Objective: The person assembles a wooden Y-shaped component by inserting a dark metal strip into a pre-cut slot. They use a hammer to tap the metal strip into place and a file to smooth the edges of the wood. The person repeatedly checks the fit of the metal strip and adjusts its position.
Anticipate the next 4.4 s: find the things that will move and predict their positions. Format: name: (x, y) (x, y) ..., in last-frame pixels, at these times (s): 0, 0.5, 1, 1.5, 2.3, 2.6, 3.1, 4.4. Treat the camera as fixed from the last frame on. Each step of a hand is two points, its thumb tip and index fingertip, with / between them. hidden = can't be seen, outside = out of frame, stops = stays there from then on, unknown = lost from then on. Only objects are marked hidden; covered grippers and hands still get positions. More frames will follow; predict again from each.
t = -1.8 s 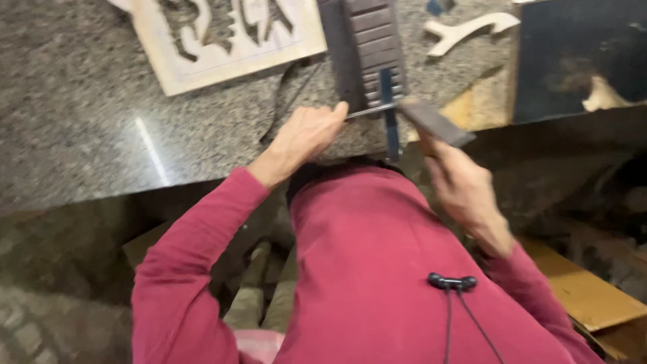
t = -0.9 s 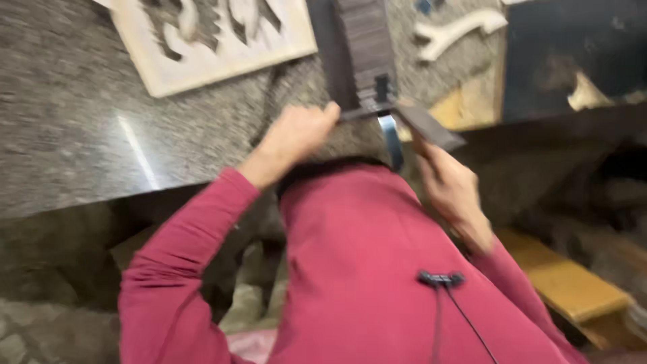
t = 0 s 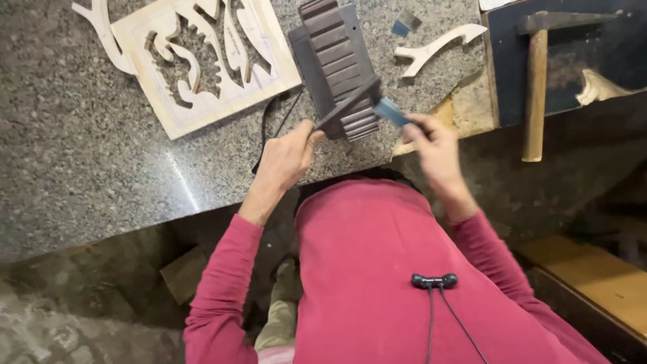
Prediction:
bent dark blue metal strip: (396, 115) (442, 98) (380, 116) (397, 114) (369, 112) (357, 108) (410, 74) (460, 9)
Y-shaped wooden piece: (435, 48) (435, 48) (413, 48) (422, 86) (391, 105) (395, 96) (442, 66) (475, 40)
long flat steel bar: (344, 107) (361, 33) (344, 49) stops
left hand: (318, 134)/(308, 133) (360, 74)/(342, 55) (370, 105)/(350, 82) (385, 106)/(371, 92) (368, 109)/(345, 90) (351, 104)/(355, 90) (417, 91)/(411, 76) (456, 20)/(455, 8)
right hand: (406, 124)/(402, 114) (454, 109)/(435, 104) (438, 65)/(441, 37) (459, 113)/(458, 93) (418, 127)/(418, 113) (414, 122)/(408, 105) (469, 104)/(458, 84) (511, 73)/(539, 45)

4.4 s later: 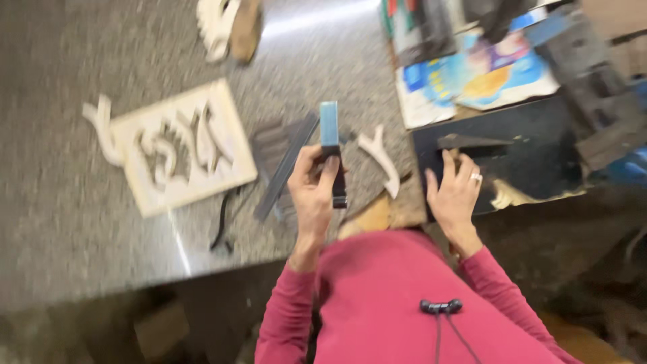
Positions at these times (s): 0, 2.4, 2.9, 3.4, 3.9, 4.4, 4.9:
hammer with wooden handle: (453, 170) outside outside (509, 156) (467, 163) stops
bent dark blue metal strip: (332, 152) hidden hidden hidden (319, 111) (314, 138) (310, 132)
Y-shaped wooden piece: (380, 157) (380, 157) (380, 157) (380, 157) (376, 153) (359, 142) (324, 150)
right hand: (431, 173)/(447, 154) outside outside (491, 159)/(510, 129) (393, 170)/(402, 151) (391, 168)/(391, 144) (370, 179)/(368, 152)

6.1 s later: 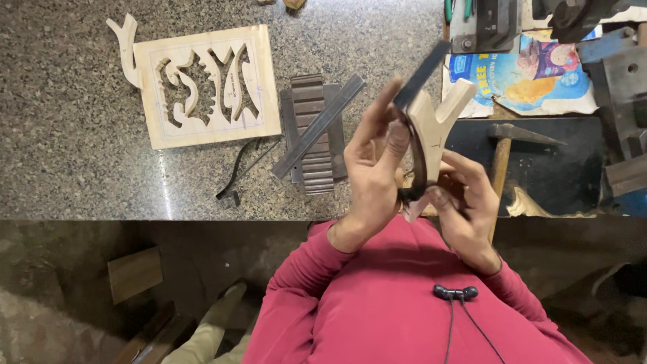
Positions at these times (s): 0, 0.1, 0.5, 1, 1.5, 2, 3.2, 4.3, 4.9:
hammer with wooden handle: (500, 169) (500, 169) (500, 169) (500, 169) (500, 169) (507, 163) outside outside (535, 160)
bent dark blue metal strip: (408, 123) (407, 129) (410, 140) (405, 144) (376, 128) (425, 149) (641, 328) (604, 233) (388, 133)
Y-shaped wooden piece: (433, 142) (432, 143) (438, 154) (434, 162) (430, 130) (420, 127) stops
left hand: (402, 131)/(391, 90) (407, 135)/(389, 91) (409, 151)/(402, 131) (408, 166)/(395, 136) (380, 133)/(382, 117) (426, 156)/(429, 148) (645, 334)/(628, 322) (603, 239)/(607, 225) (400, 136)/(390, 103)
right hand: (433, 190)/(444, 157) (433, 192)/(443, 157) (440, 203)/(447, 169) (437, 211)/(441, 176) (445, 154)/(452, 143) (475, 186)/(502, 178) outside (610, 327)/outside (438, 149)/(448, 131)

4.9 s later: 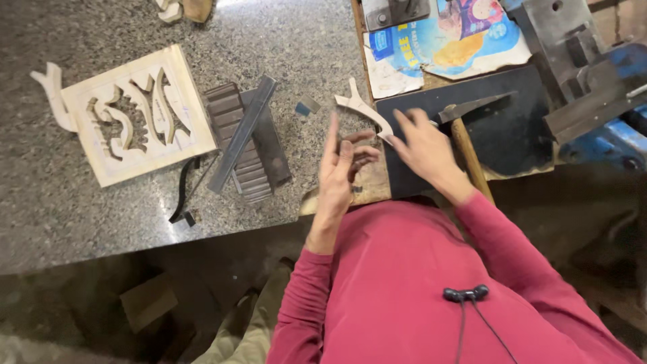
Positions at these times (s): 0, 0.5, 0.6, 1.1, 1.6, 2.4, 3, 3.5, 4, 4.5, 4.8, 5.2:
hammer with wooden handle: (468, 150) (468, 150) (468, 150) (468, 150) (468, 150) (468, 150) (480, 158) (518, 132) outside outside outside outside
bent dark blue metal strip: (339, 142) (318, 122) (323, 123) (348, 114) (366, 115) (378, 102) (333, 112) outside outside outside outside outside
Y-shaped wooden piece: (368, 111) (363, 136) (357, 133) (385, 128) (401, 128) (406, 126) (421, 125) stops
left hand: (347, 143)/(336, 112) (321, 128)/(308, 98) (329, 126)/(313, 95) (364, 123)/(342, 88) (377, 130)/(361, 93) (383, 116)/(360, 86) (334, 104)/(333, 94) outside outside outside outside outside
right hand: (398, 140)/(405, 121) (379, 167)/(381, 152) (372, 167)/(375, 149) (400, 166)/(405, 151) (408, 173)/(413, 141) (418, 161)/(421, 134) (446, 181)/(463, 159) (478, 163)/(489, 133) (545, 16)/outside outside outside outside

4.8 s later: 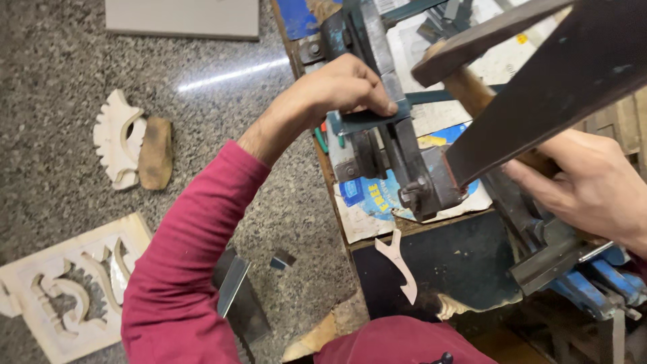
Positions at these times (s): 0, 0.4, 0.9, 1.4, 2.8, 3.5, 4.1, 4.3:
hammer with wooden handle: (483, 107) (466, 121) (492, 124) (498, 145) (467, 284) stops
bent dark blue metal strip: (370, 118) (371, 115) (372, 109) (366, 117) (360, 332) outside outside outside
Y-shaped wooden piece: (398, 264) (398, 264) (398, 264) (398, 264) (399, 263) (424, 363) outside outside
left hand: (391, 108)/(385, 112) (392, 108)/(386, 110) (390, 108)/(383, 110) (386, 109)/(379, 111) (348, 327)/(346, 285) outside/(381, 337) outside outside/(413, 360)
right hand: (503, 165)/(500, 145) (494, 172)/(488, 150) (492, 177)/(484, 132) (490, 182)/(489, 119) (410, 292)/(408, 264) outside outside outside

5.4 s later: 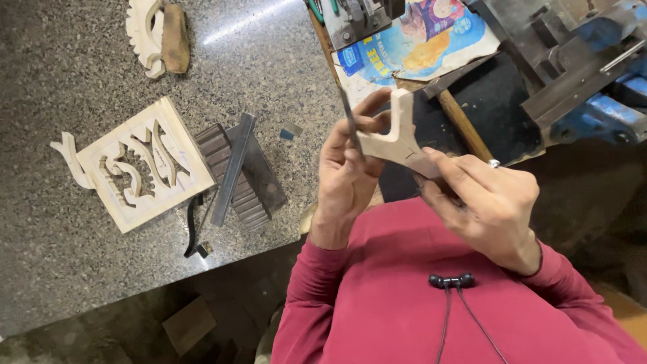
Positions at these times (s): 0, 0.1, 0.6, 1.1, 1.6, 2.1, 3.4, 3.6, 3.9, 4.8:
hammer with wooden handle: (462, 122) (462, 122) (462, 122) (462, 122) (462, 122) (462, 122) (462, 122) (462, 122) (462, 122) (485, 132)
bent dark blue metal strip: (358, 147) (359, 150) (354, 135) (365, 158) (376, 155) (374, 160) (370, 170) (369, 169) (370, 167) (398, 116)
Y-shaped wooden piece: (406, 154) (406, 154) (397, 135) (392, 156) (397, 150) (395, 151) (385, 157) (383, 156) (384, 153) (427, 153)
left hand: (358, 155)/(374, 130) (355, 153)/(370, 136) (349, 147)/(356, 119) (360, 168)/(356, 142) (367, 157)/(372, 145) (369, 164)/(372, 150) (360, 170)/(364, 158) (359, 169)/(363, 156) (361, 169)/(364, 155) (381, 154)/(384, 143)
right hand: (428, 179)/(432, 149) (430, 180)/(432, 150) (422, 164)/(425, 133) (403, 166)/(405, 152) (409, 168)/(409, 145) (413, 161)/(408, 143) (410, 166)/(406, 152) (410, 165)/(406, 151) (410, 163)/(406, 149) (480, 155)/(498, 142)

